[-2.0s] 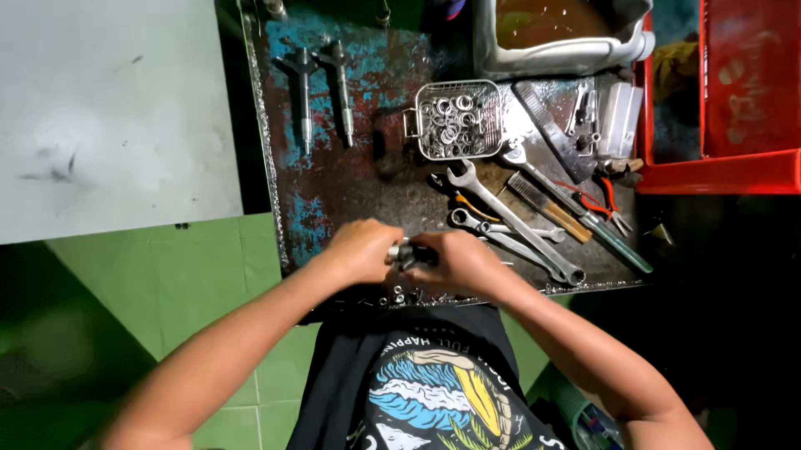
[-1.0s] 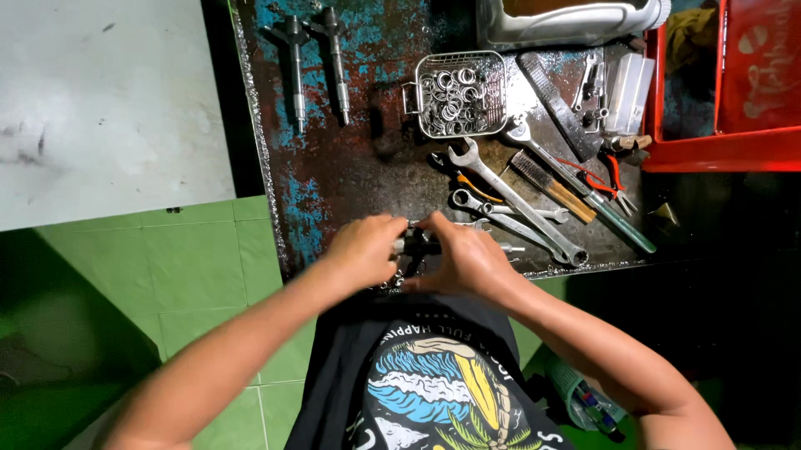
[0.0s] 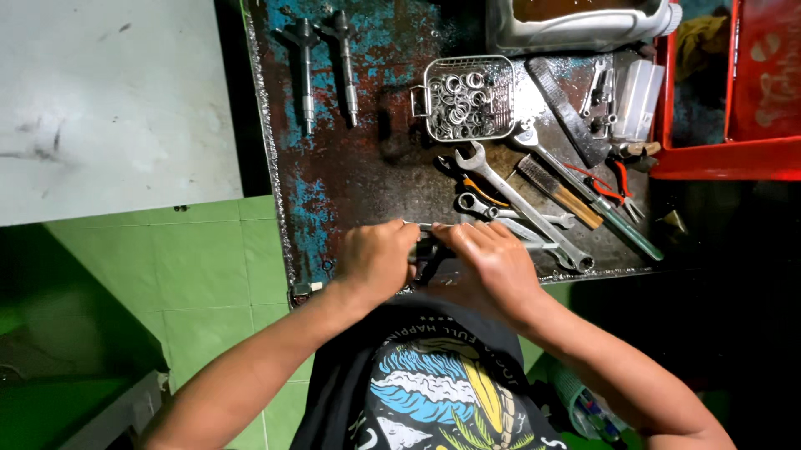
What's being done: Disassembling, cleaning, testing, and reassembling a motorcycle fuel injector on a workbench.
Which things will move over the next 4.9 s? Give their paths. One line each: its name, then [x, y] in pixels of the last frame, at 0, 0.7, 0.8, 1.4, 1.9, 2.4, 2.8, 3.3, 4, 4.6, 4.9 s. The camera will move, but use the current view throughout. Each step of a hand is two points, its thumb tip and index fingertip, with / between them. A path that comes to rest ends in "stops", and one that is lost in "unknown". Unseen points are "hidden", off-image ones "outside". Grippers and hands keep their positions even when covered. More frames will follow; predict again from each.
dark fuel injector body: [451, 247] [457, 261] [462, 260] [474, 261] [465, 260] [463, 276] [465, 270] [466, 261] [467, 266] [473, 272] [473, 270]
silver injector solenoid cap: [411, 252] [418, 268] [423, 269] [434, 252] [426, 251] [428, 264] [423, 260] [417, 255] [419, 267] [428, 275] [425, 268]
left hand: [409, 258]/[407, 247] [436, 295]/[434, 282] [433, 288]/[439, 282] [453, 256]/[467, 265] [475, 273]/[464, 241] [474, 286]/[471, 250] [470, 292]/[467, 260] [452, 266]/[455, 248] [428, 261]/[433, 252] [415, 273]/[430, 269] [420, 273]/[417, 266]
right hand: [430, 282]/[437, 236] [455, 321]/[459, 228] [465, 323]/[460, 230] [502, 315]/[464, 240] [497, 314]/[462, 245] [502, 325]/[457, 263] [514, 314]/[456, 262] [517, 261]/[463, 249] [444, 316]/[462, 238] [442, 312]/[457, 245] [439, 301]/[452, 242]

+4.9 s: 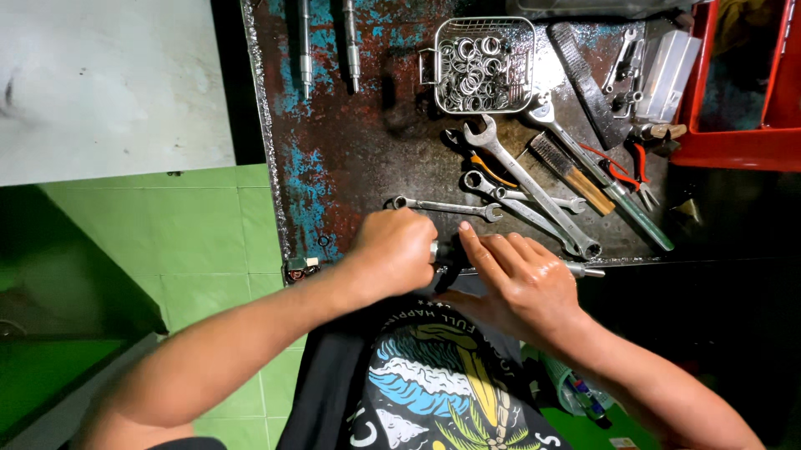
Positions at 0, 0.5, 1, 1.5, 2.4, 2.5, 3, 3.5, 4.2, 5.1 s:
dark fuel injector body: [482, 259] [480, 264] [476, 245] [463, 244] [471, 248] [471, 251] [474, 267] [468, 274] [463, 276] [495, 307]
silver injector solenoid cap: [429, 251] [435, 250] [438, 233] [442, 217] [429, 238] [427, 240] [431, 254] [432, 258] [429, 265] [440, 291]
left hand: [424, 257]/[421, 249] [425, 248]/[421, 249] [427, 230]/[428, 220] [424, 209]/[424, 217] [414, 238]/[413, 236] [417, 247]/[414, 243] [429, 260]/[420, 256] [425, 245]/[420, 246] [419, 270]/[418, 261] [429, 311]/[425, 294]
right hand: [443, 289]/[461, 228] [441, 280]/[460, 235] [452, 231]/[456, 237] [458, 191]/[434, 257] [430, 285]/[457, 227] [437, 288]/[459, 230] [434, 284]/[456, 244] [455, 212]/[439, 285] [441, 297]/[462, 279] [433, 332]/[468, 264]

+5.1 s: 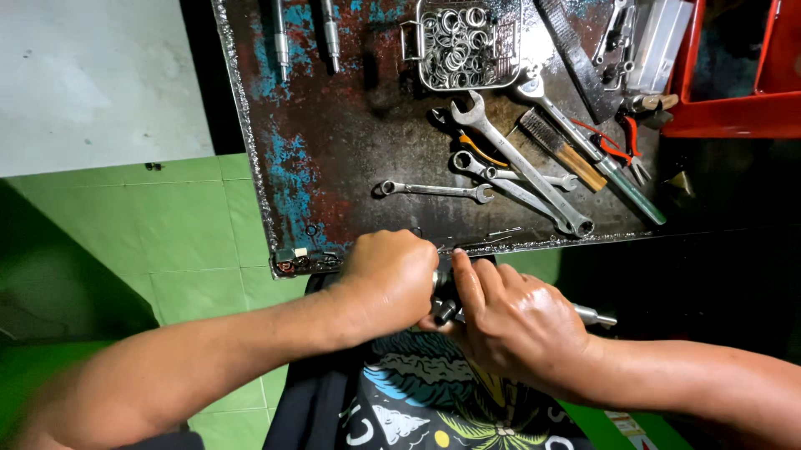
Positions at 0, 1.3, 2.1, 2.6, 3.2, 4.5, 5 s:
dark fuel injector body: [488, 295] [475, 275] [454, 243] [450, 249] [443, 213] [432, 198] [431, 218]
silver injector solenoid cap: [432, 280] [411, 262] [407, 230] [411, 214] [416, 197] [391, 193] [399, 199]
left hand: [422, 301]/[417, 284] [405, 273]/[399, 270] [395, 241]/[392, 225] [407, 199]/[407, 208] [396, 197]/[397, 192] [397, 204]/[396, 195] [386, 200]/[387, 193]
right hand: [426, 323]/[460, 252] [459, 289]/[449, 256] [413, 277]/[436, 209] [436, 190]/[432, 253] [428, 167]/[429, 216] [399, 199]/[423, 198] [408, 169]/[419, 216]

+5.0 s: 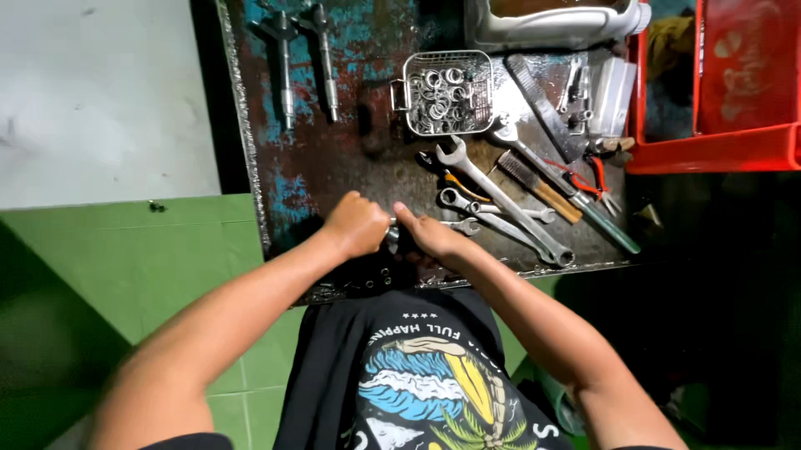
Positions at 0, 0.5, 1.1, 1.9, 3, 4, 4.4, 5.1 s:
dark fuel injector body: [419, 245] [414, 235] [414, 244] [445, 256] [357, 253] [368, 260] [364, 265] [366, 282]
silver injector solenoid cap: [389, 229] [385, 223] [391, 192] hidden [368, 209] [382, 206] [375, 203] [389, 222]
large combination wrench: [504, 200] [504, 200] [504, 200] [504, 200] [508, 197] [474, 232] [462, 230] [459, 237]
left hand: [377, 230]/[379, 224] [379, 233]/[378, 228] [380, 211]/[382, 197] [430, 308]/[447, 273] [384, 238]/[386, 229] [379, 245]/[397, 216] [368, 225]/[387, 256] [387, 256]/[389, 244]
right hand: [397, 200]/[408, 244] [393, 211]/[406, 250] [413, 191]/[394, 234] [464, 191]/[441, 253] [496, 198]/[501, 180] [457, 236]/[450, 225] [444, 230]/[433, 226] [445, 240]/[434, 231]

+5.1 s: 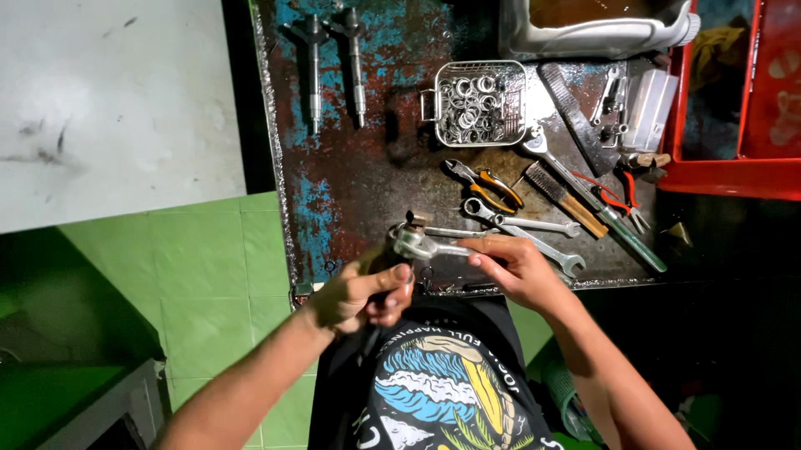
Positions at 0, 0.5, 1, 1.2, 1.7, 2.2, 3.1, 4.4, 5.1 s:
dark fuel injector body: [386, 294] [384, 210] [388, 244] [405, 246] [461, 264] [461, 274] [457, 276] [433, 271] [350, 207]
silver injector solenoid cap: [411, 235] [409, 176] [400, 191] [419, 197] hidden hidden [462, 299] [418, 252] [369, 266]
large combination wrench: [482, 256] [487, 256] [548, 239] [557, 236] stops
small combination wrench: [448, 233] [448, 233] [448, 233] [448, 233] [448, 233] [448, 233] [448, 233] [448, 233] [412, 241]
left hand: [408, 269]/[410, 256] [412, 209]/[392, 193] [407, 242]/[412, 210] [391, 232]/[425, 217] [485, 307]/[465, 254] [467, 320]/[462, 291] [459, 330]/[469, 280] [408, 314]/[435, 230] [374, 231]/[372, 222]
right hand: [467, 256]/[456, 246] [453, 232]/[450, 228] [518, 233]/[529, 224] [525, 228]/[541, 213] [509, 171]/[481, 240] [509, 212]/[493, 257] [462, 334]/[485, 282] [416, 276]/[443, 282] [430, 254]/[430, 248]

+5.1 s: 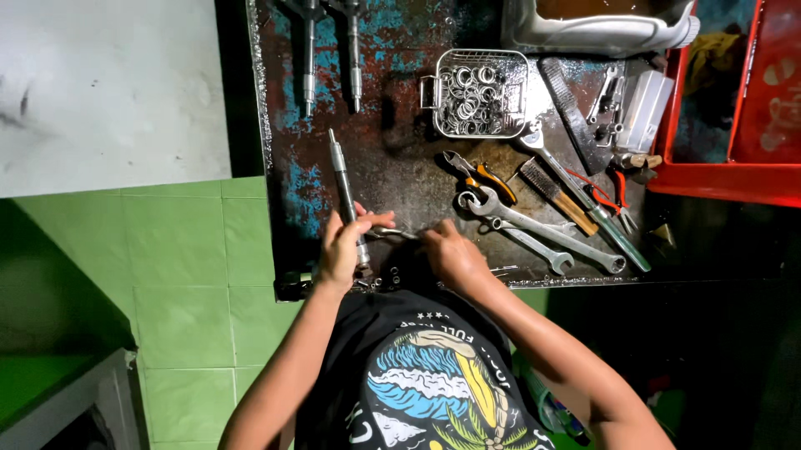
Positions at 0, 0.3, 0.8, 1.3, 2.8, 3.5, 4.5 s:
dark fuel injector body: [345, 198] [383, 212] [381, 203] [382, 199] stops
silver injector solenoid cap: [363, 259] [371, 258] [384, 256] [383, 256] [383, 259] stops
large combination wrench: [544, 230] [544, 230] [551, 234] [506, 276] [479, 287] [468, 268] [478, 271]
small combination wrench: [407, 235] [414, 249] [430, 241] stops
left hand: [370, 223]/[367, 214] [387, 234]/[376, 217] [402, 224]/[378, 218] [390, 221]/[381, 216] stops
right hand: [424, 248]/[424, 242] [413, 257]/[415, 251] [561, 253]/[554, 230] [496, 280]/[491, 275] [435, 281]/[438, 279] [475, 272]/[462, 257] [479, 278]/[466, 262]

